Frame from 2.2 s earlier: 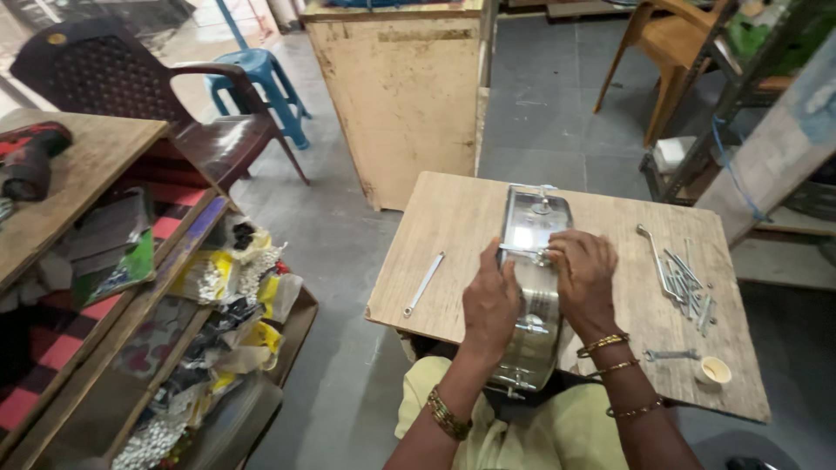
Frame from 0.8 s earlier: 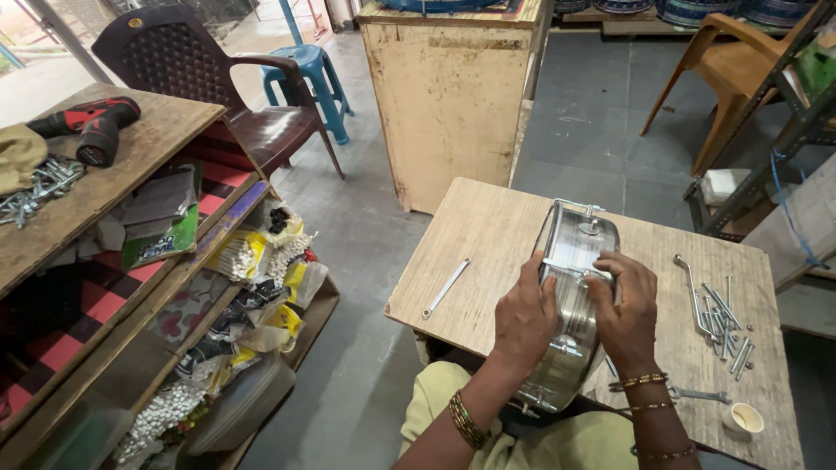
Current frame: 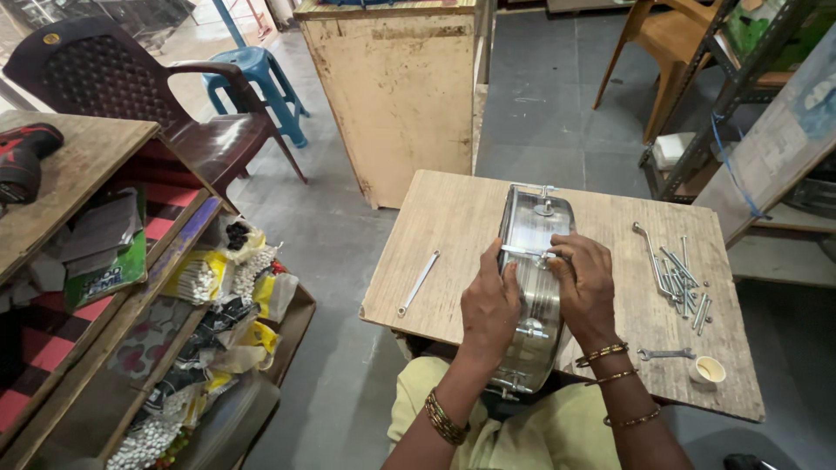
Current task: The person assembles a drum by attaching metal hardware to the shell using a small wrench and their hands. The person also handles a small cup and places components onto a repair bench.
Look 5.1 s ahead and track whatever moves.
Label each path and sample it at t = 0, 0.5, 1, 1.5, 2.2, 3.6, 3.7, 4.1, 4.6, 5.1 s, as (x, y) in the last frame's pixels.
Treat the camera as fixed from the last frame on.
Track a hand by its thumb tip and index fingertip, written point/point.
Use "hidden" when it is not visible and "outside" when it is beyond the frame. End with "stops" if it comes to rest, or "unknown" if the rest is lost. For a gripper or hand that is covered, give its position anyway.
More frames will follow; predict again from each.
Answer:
steel drum with conical shell: (533, 290) (531, 289) (535, 294) (531, 290) (505, 302) (522, 308) (527, 311) (530, 314) (535, 317) (529, 320)
metal tension bolt: (566, 293) (566, 293) (566, 293) (566, 293) (566, 293) (566, 293) (566, 293) (570, 316) (621, 258) (601, 261)
left hand: (512, 266)/(496, 241) (511, 266)/(494, 241) (513, 268)/(496, 242) (511, 247)/(496, 231) (464, 253)/(458, 244) (482, 268)/(477, 257) (487, 268)/(482, 256) (495, 267)/(492, 257) (506, 262)/(501, 250) (503, 266)/(499, 253)
right hand: (550, 260)/(551, 251) (550, 258)/(549, 251) (551, 261)/(550, 251) (548, 270)/(554, 255) (617, 328)/(615, 322) (549, 314)/(549, 309) (551, 315)/(549, 312) (571, 327)/(571, 324) (648, 273)/(642, 262) (565, 256)/(565, 251)

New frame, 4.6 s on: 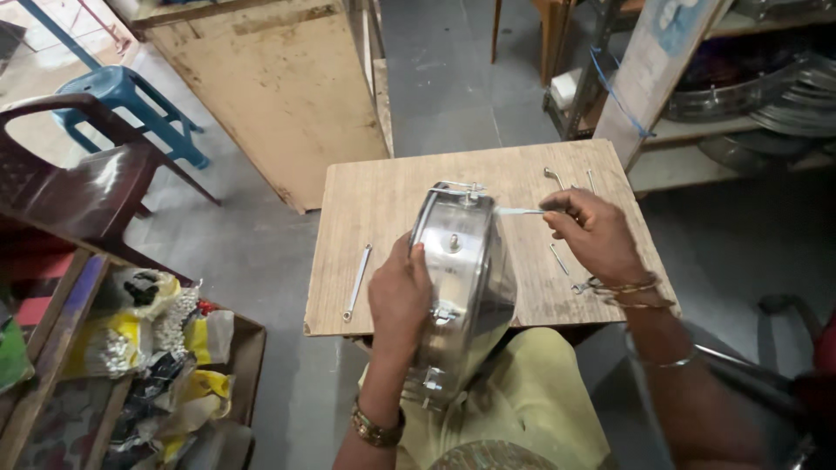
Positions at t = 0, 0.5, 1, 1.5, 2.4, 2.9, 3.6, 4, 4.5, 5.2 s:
metal tension bolt: (522, 211) (498, 226) (468, 243) (433, 264) (423, 266) (435, 262) (425, 266) (420, 262) (426, 262) (418, 264)
right hand: (549, 218)/(543, 209) (466, 228)/(466, 222) (444, 228)/(448, 219) (475, 239)/(494, 223) (467, 253)/(474, 244) (476, 258)/(484, 244) (474, 261)/(476, 249) (472, 256)/(474, 247) (475, 259)/(477, 243) (466, 260)/(469, 245)

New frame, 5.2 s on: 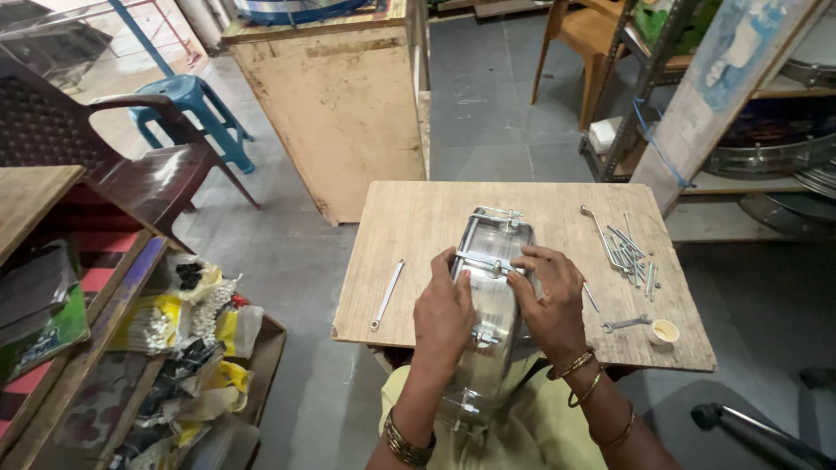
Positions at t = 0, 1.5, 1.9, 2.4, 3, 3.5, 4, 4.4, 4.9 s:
steel drum with conical shell: (490, 313) (493, 315) (498, 318) (495, 314) (489, 319) (494, 322) (492, 323) (497, 316) (497, 296)
metal tension bolt: (487, 262) (485, 274) (490, 276) (487, 276) (478, 276) (485, 281) (488, 288) (494, 289) (497, 276)
left hand: (465, 273)/(450, 250) (470, 291)/(445, 257) (476, 292)/(451, 255) (474, 291)/(449, 255) (465, 292)/(438, 258) (473, 300)/(446, 262) (474, 307)/(447, 271) (479, 305)/(453, 269) (481, 297)/(454, 263)
right hand: (511, 278)/(516, 264) (504, 244)/(516, 212) (510, 251)/(525, 216) (513, 246)/(526, 214) (500, 273)/(501, 260) (510, 280)/(510, 272) (511, 294)/(515, 279) (520, 293)/(524, 280) (533, 274)/(534, 273)

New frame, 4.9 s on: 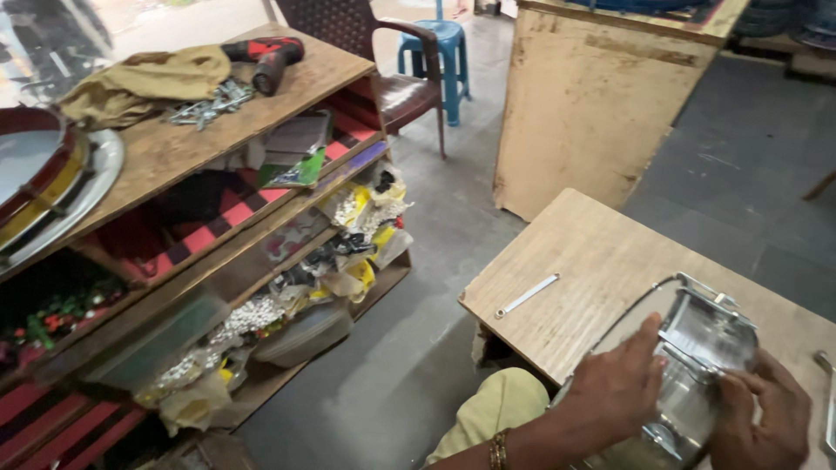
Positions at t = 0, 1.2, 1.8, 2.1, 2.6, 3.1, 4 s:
steel drum with conical shell: (673, 376) (688, 362) (676, 386) (674, 390) (676, 402) (680, 408) (674, 400)
metal tension bolt: (687, 358) (707, 359) (693, 356) (696, 362) (704, 374) (703, 370) (698, 359)
left hand: (665, 367)/(653, 315) (678, 373)/(666, 320) (669, 367)/(662, 315) (672, 369)/(669, 326) (676, 379)/(676, 336) (680, 377)/(668, 333) (670, 364)/(661, 327)
right hand: (728, 383)/(731, 383) (718, 370)/(731, 366) (728, 387)/(727, 381) (717, 392)/(730, 384) (728, 401)/(733, 396) (728, 399)/(740, 392) (727, 385)/(733, 372)

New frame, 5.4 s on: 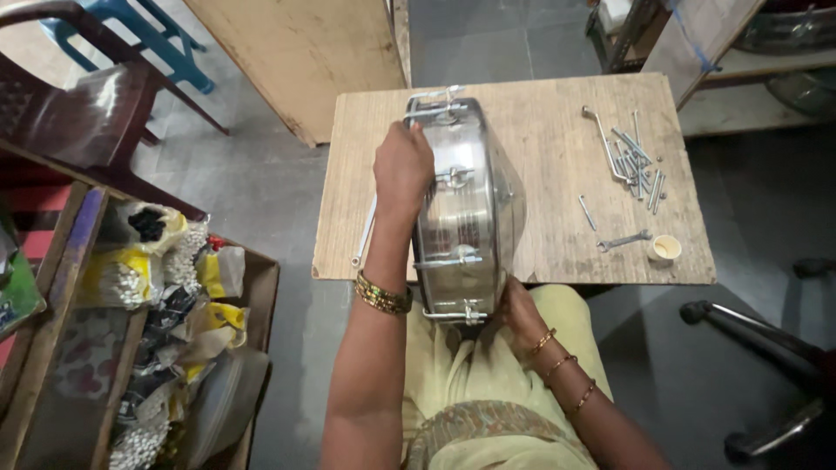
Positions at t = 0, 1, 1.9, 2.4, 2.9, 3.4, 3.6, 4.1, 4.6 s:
steel drum with conical shell: (464, 209) (461, 224) (485, 277) (466, 267) (459, 262) (471, 249) (483, 237) (481, 234) (502, 219)
left hand: (417, 125)/(411, 140) (433, 161)/(428, 150) (343, 316)/(373, 290) (371, 317)/(409, 296) (373, 330)/(404, 304) (390, 304)/(382, 263) (463, 285)/(447, 232) (462, 235)/(449, 182) (494, 153)/(496, 123)
right hand: (507, 273)/(490, 285) (504, 276)/(463, 288) (577, 192)/(542, 176) (540, 161)/(499, 164) (542, 184)/(531, 152) (458, 265)/(462, 238) (469, 276)/(472, 255) (469, 239)/(463, 224) (505, 162)/(511, 148)

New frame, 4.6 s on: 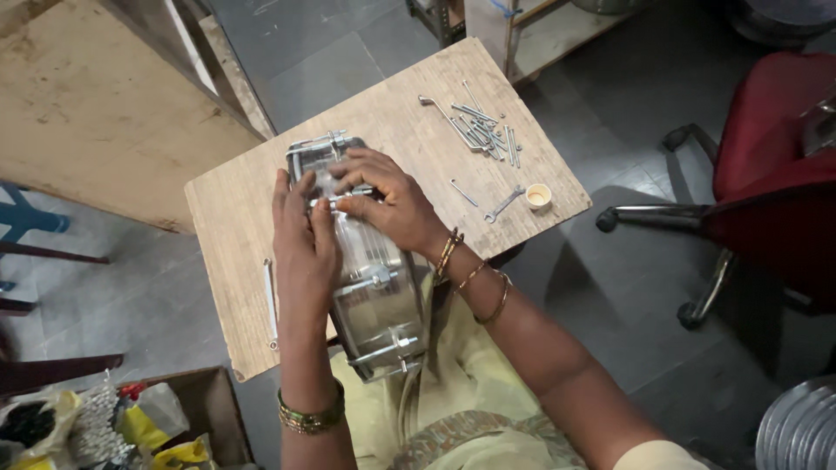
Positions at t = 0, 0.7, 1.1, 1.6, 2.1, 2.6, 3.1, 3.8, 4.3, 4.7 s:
steel drum with conical shell: (362, 257) (377, 239) (385, 221) (403, 197) (394, 201) (378, 218) (373, 235) (352, 250) (349, 261) (347, 270)
small open-ended wrench: (504, 204) (504, 204) (505, 214) (501, 215) (497, 220) (510, 235) (490, 226) (343, 286) (339, 279) (342, 255)
left hand: (319, 204)/(309, 174) (323, 172)/(319, 157) (323, 145)/(315, 133) (362, 108)/(355, 100) (357, 116)/(348, 107) (321, 142)/(318, 134) (321, 169)/(313, 151) (298, 193)/(283, 174) (298, 207)/(281, 185) (326, 224)/(294, 196)
right hand: (339, 204)/(339, 188) (497, 225)/(491, 217) (485, 240)/(477, 233) (490, 250)/(477, 222) (484, 245)/(477, 238) (509, 255)/(487, 246) (498, 200)/(511, 201) (399, 243)/(401, 226) (383, 234)/(386, 223) (364, 207)/(363, 196)

